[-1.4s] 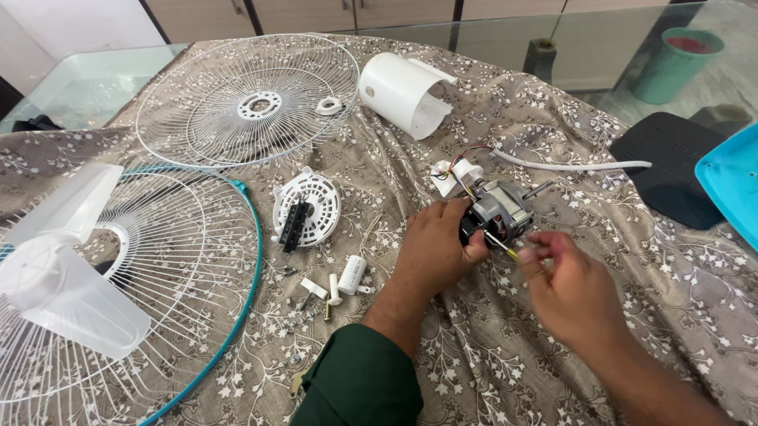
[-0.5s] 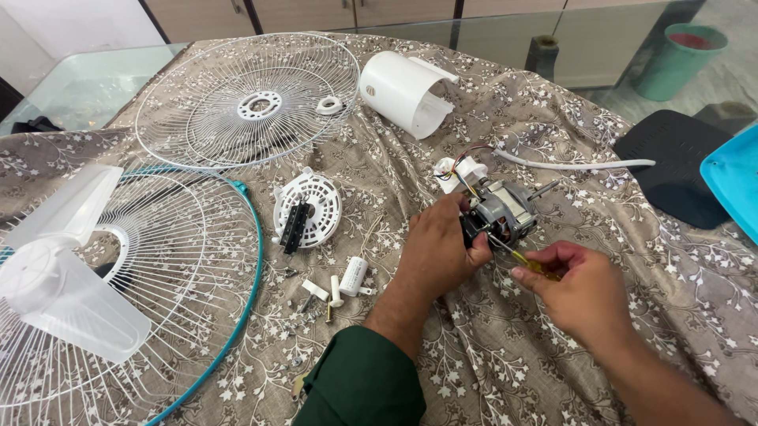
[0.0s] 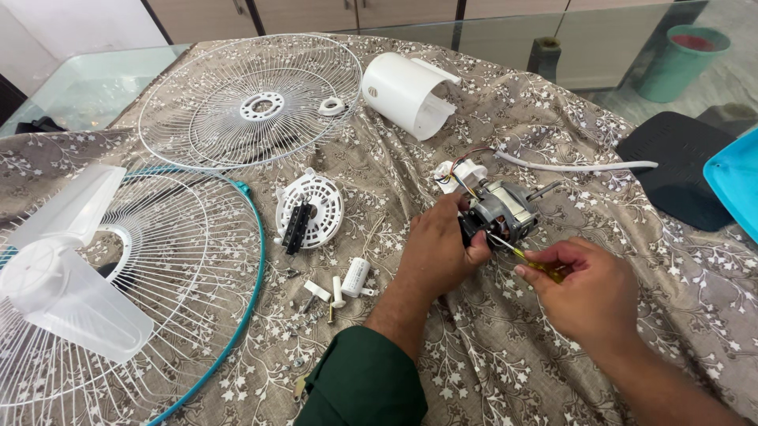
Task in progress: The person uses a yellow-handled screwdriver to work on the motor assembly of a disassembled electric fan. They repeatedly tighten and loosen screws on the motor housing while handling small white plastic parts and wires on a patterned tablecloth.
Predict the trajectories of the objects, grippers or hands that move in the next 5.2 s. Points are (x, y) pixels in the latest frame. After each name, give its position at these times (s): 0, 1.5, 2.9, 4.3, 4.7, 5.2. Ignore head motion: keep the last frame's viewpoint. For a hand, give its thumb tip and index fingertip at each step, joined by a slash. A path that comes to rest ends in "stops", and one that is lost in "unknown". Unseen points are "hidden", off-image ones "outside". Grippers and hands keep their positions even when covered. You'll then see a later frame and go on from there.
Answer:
yellow-handled screwdriver: (525, 257) (525, 275) (511, 268) (524, 265) stops
left hand: (478, 239)/(461, 200) (478, 236)/(461, 200) (479, 236)/(462, 202) (472, 238)/(473, 216) stops
right hand: (521, 274)/(535, 267) (534, 281)/(513, 270) (526, 282)/(510, 283) (524, 279)/(530, 273) (523, 275)/(526, 272) (519, 271)/(522, 269)

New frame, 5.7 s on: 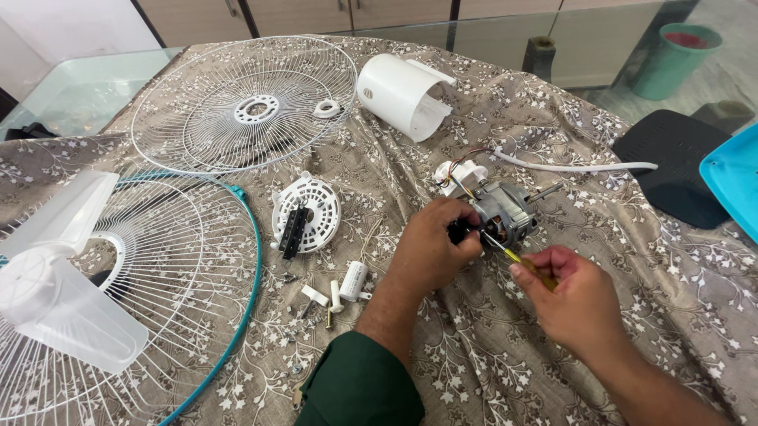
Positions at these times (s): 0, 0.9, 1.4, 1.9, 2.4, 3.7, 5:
yellow-handled screwdriver: (519, 260) (504, 263) (519, 258) (522, 260) (517, 252) (517, 260) (534, 259)
right hand: (514, 269)/(519, 266) (515, 275)/(516, 293) (514, 270)/(523, 275) (517, 272)/(530, 266) (520, 263)/(533, 267) (524, 269)/(523, 271) (539, 282)/(529, 263)

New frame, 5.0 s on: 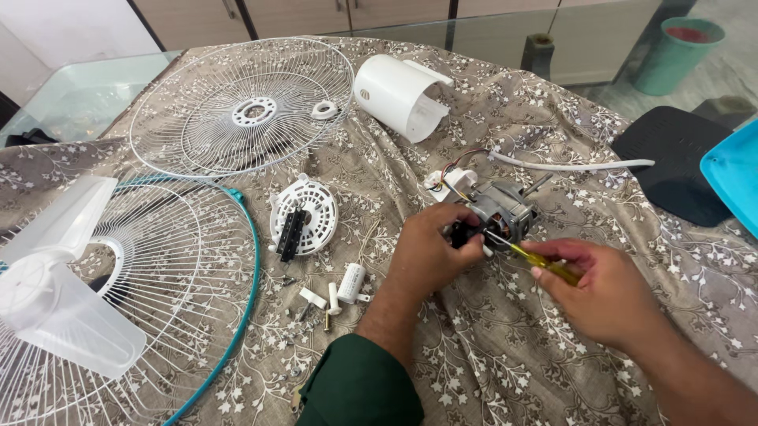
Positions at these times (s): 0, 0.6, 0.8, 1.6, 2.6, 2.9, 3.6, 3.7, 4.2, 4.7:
yellow-handled screwdriver: (532, 257) (523, 248) (519, 250) (528, 255) (532, 273) (538, 265) (535, 264) (528, 261) (532, 270) (530, 268)
left hand: (482, 242)/(475, 219) (481, 245)/(477, 222) (483, 245)/(479, 222) (484, 246)/(480, 223) (495, 255)/(482, 216) stops
right hand: (536, 280)/(527, 261) (527, 262)/(543, 264) (520, 259)/(534, 257) (526, 266)/(540, 259) (548, 266)/(535, 284) (538, 281)/(551, 269) (535, 279)/(548, 266) (537, 273)/(547, 268) (530, 281)/(538, 270) (535, 281)/(536, 275)

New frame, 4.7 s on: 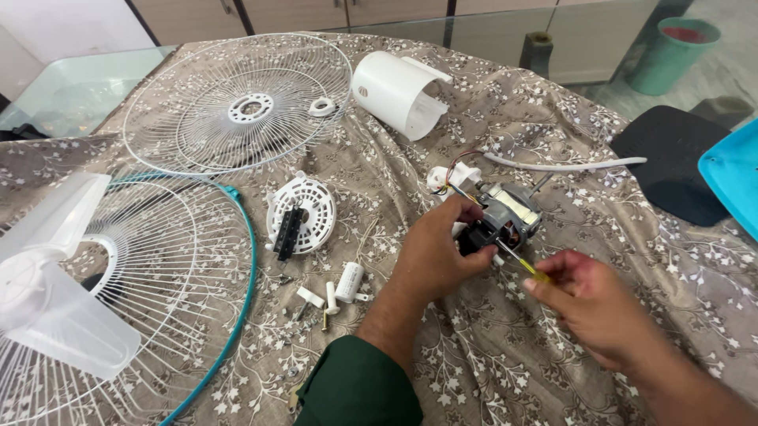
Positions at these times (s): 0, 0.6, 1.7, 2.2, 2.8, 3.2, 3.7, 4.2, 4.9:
yellow-handled screwdriver: (529, 269) (534, 267) (527, 256) (530, 270) (532, 270) (526, 257) (525, 259) (529, 257) (518, 251)
left hand: (492, 251)/(475, 215) (492, 252)/(476, 218) (489, 253)/(476, 203) (490, 251)/(479, 204) (489, 253)/(477, 204) (487, 254)/(479, 206) (484, 249)/(475, 203) (480, 248)/(472, 203) (481, 240)/(471, 202)
right hand: (534, 282)/(535, 275) (534, 275)/(543, 275) (534, 273)/(545, 258) (522, 282)/(528, 277) (557, 255)/(526, 287) (530, 265)/(547, 268) (539, 267)/(529, 251) (521, 266)/(549, 235) (514, 260)/(535, 261)

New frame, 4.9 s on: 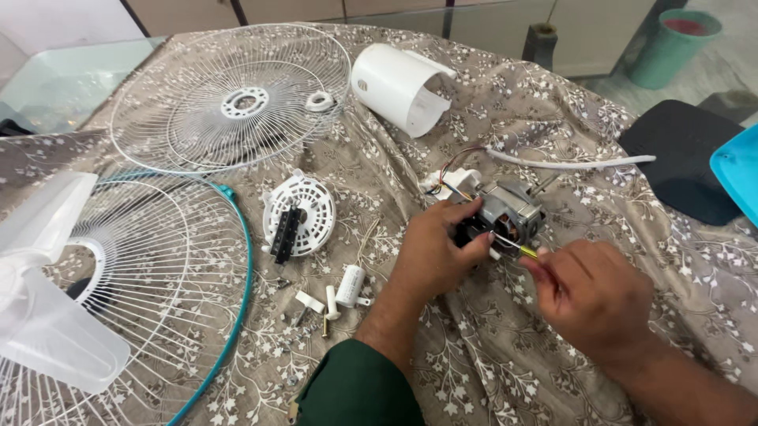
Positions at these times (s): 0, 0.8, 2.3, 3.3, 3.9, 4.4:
yellow-handled screwdriver: (529, 252) (545, 265) (536, 245) (530, 248) (539, 255) (536, 253)
left hand: (490, 240)/(480, 199) (495, 258)/(482, 195) (503, 262)/(482, 197) (502, 261)/(481, 199) (504, 260)/(481, 217) (503, 260)/(487, 221)
right hand: (525, 261)/(548, 262) (559, 245)/(526, 273) (541, 255)/(558, 255) (536, 241)/(526, 273) (539, 268)/(533, 249) (547, 252)/(554, 277)

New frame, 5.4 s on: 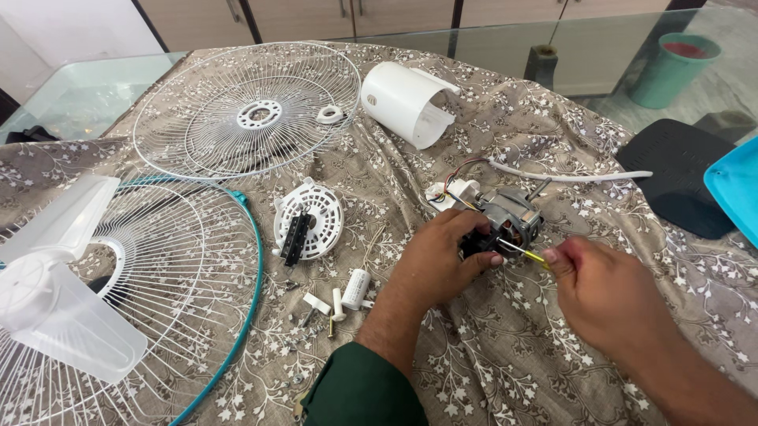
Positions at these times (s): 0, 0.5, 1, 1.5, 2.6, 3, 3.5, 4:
yellow-handled screwdriver: (535, 257) (538, 257) (538, 257) (550, 244) (501, 235) (541, 261) (555, 279) (512, 315)
left hand: (502, 265)/(487, 230) (500, 262)/(488, 228) (497, 261)/(487, 229) (497, 261)/(487, 228) (490, 263)/(479, 229) (500, 271)/(482, 223) (502, 243)/(493, 235) (496, 356)/(485, 350)
right hand: (544, 253)/(559, 263) (540, 261)/(561, 241) (527, 270)/(550, 257) (541, 257)/(557, 247) (507, 254)/(516, 250) (526, 277)/(523, 286) (542, 291)/(532, 298) (500, 332)/(497, 331)

